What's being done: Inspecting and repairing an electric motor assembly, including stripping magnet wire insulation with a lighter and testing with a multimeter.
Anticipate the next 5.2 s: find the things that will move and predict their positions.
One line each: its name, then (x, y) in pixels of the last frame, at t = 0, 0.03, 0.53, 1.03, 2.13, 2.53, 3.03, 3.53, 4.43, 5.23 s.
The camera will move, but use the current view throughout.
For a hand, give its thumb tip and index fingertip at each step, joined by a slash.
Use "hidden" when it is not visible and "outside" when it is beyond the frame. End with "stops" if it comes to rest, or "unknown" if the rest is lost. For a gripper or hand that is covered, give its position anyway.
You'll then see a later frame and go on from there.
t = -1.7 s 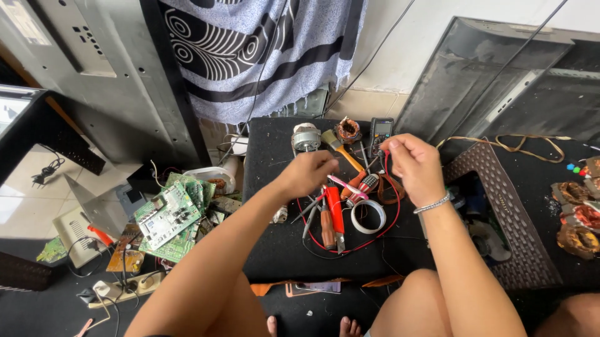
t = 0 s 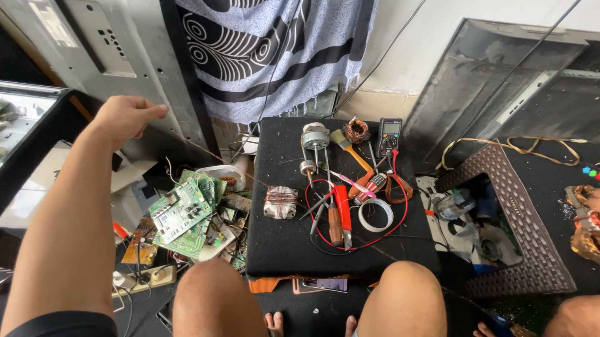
thin strand of copper wire: (234, 168) (235, 168) hidden hidden hidden hidden (361, 129) (350, 127) (347, 143) hidden
left hand: (164, 111)/(158, 124) (163, 110)/(156, 123) (94, 61)/(91, 71) (213, 26)/(205, 33) (240, 100)/(232, 104) (345, 147)/(340, 154) (277, 128)/(270, 147) (226, 122)/(224, 141) (312, 147)/(309, 162) (337, 132)/(349, 144)

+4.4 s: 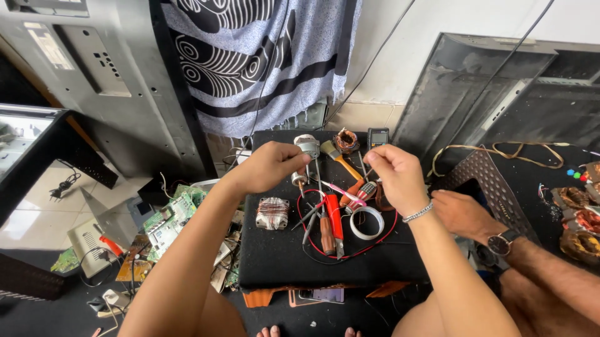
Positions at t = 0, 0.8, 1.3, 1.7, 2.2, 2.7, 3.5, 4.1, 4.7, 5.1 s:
metal motor housing wrapped in copper wire: (272, 213) (272, 213) (272, 213) (272, 213) (272, 213) (272, 213) (275, 221) (301, 195) (316, 174) (322, 181)
thin strand of copper wire: (337, 156) hidden hidden hidden hidden hidden (362, 223) hidden hidden hidden
left hand: (303, 161)/(300, 176) (327, 146)/(338, 157) (359, 185)/(365, 202) (364, 192)/(369, 208) (272, 129)/(284, 136) (322, 177)/(331, 188) (287, 209)/(259, 213) (311, 216)/(289, 172) (337, 186)/(310, 160) (339, 194)/(317, 168)
right hand: (371, 156)/(365, 160) (345, 182)/(337, 179) (375, 153)/(365, 164) (408, 145)/(398, 154) (331, 221)/(317, 228) (361, 185)/(344, 170) (359, 176)/(349, 173) (348, 179)/(341, 169) (348, 173)/(331, 171) (347, 170)/(343, 170)

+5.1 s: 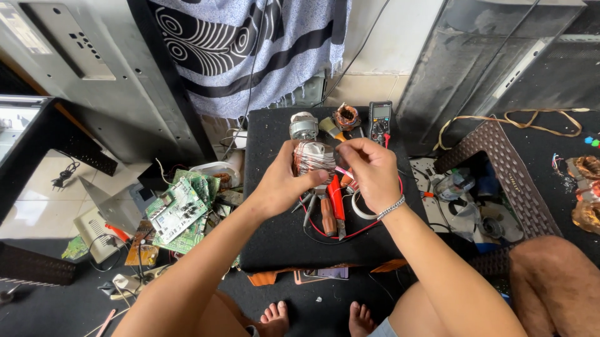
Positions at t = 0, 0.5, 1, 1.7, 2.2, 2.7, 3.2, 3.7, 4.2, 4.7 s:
metal motor housing wrapped in copper wire: (314, 161) (327, 176) (296, 174) (274, 191) (280, 201) stops
left hand: (333, 174)/(310, 146) (344, 197)/(322, 161) (288, 151)/(306, 163) (279, 176)/(269, 193) (272, 191)/(257, 174) (277, 185)/(279, 180) (271, 178)/(272, 175) stops
right hand: (343, 147)/(338, 147) (363, 131)/(363, 135) (319, 162)/(315, 168) (284, 183)/(286, 187) (281, 185)/(283, 188) (282, 166)/(283, 172) (286, 179)/(285, 181) (283, 183)/(282, 185) stops

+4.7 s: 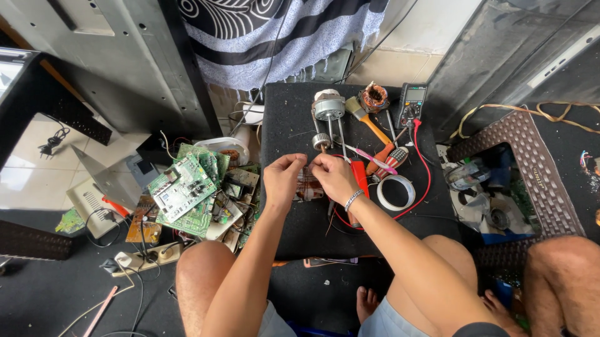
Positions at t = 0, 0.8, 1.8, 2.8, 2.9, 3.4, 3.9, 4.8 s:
right hand: (313, 169)/(309, 171) (314, 158)/(317, 162) (315, 156)/(315, 164) (316, 162)/(315, 161) (316, 161)/(316, 162) (318, 159)/(317, 158) (315, 162)/(315, 167) (317, 163)/(317, 164)

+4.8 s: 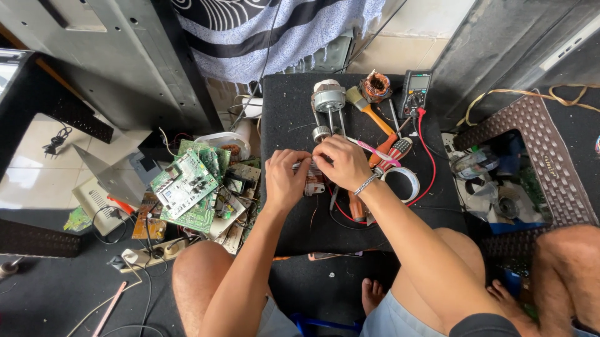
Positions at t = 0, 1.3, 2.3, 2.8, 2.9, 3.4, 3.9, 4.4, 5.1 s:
metal motor housing wrapped in copper wire: (312, 178) (305, 176) (324, 157) (374, 197) (373, 199) (378, 127) (379, 117) (365, 126) (397, 162)
thin strand of copper wire: (312, 157) (311, 169) (330, 174) hidden hidden hidden (377, 156) hidden hidden
left hand: (309, 160)/(309, 158) (301, 172)/(285, 165) (318, 152)/(305, 150) (371, 182)/(362, 167) (378, 192)/(358, 167) (367, 117)/(359, 104) (349, 108)/(364, 102) (334, 109)/(348, 104) (404, 157)/(384, 136)
right hand: (316, 155)/(317, 156) (312, 158)/(311, 159) (332, 179)/(329, 177) (394, 170)/(383, 163) (396, 154)/(389, 156) (402, 166)/(387, 153) (391, 166)/(386, 156) (405, 148)/(410, 124) (416, 145)/(416, 135)

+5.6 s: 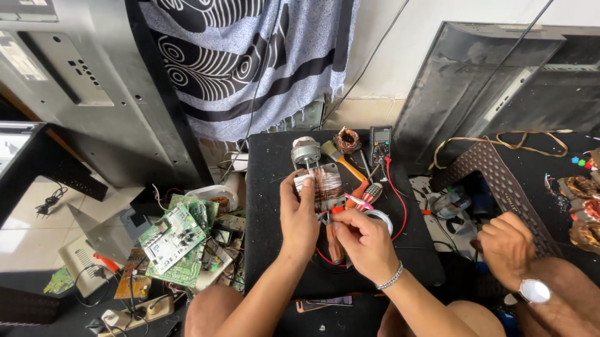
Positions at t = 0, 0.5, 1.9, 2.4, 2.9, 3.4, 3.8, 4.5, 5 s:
metal motor housing wrapped in copper wire: (320, 184) (333, 213) (326, 223) (321, 217) (316, 217) (316, 217) (314, 207) (316, 219) (302, 200)
thin strand of copper wire: hidden hidden (337, 196) hidden hidden hidden (303, 240) (301, 233) (300, 228)
left hand: (308, 184)/(306, 173) (333, 205)/(325, 188) (326, 211)/(321, 197) (314, 199)/(314, 189) (306, 202)/(313, 194) (305, 202)/(311, 192) (302, 195)/(306, 186) (315, 206)/(308, 194) (289, 187)/(291, 182)
right hand: (337, 225)/(333, 220) (354, 194)/(355, 194) (347, 199)/(345, 204) (339, 204)/(336, 209) (334, 218)/(337, 221) (328, 224)/(326, 229) (309, 250)/(313, 259) (334, 197)/(329, 202) (308, 234)/(306, 240)

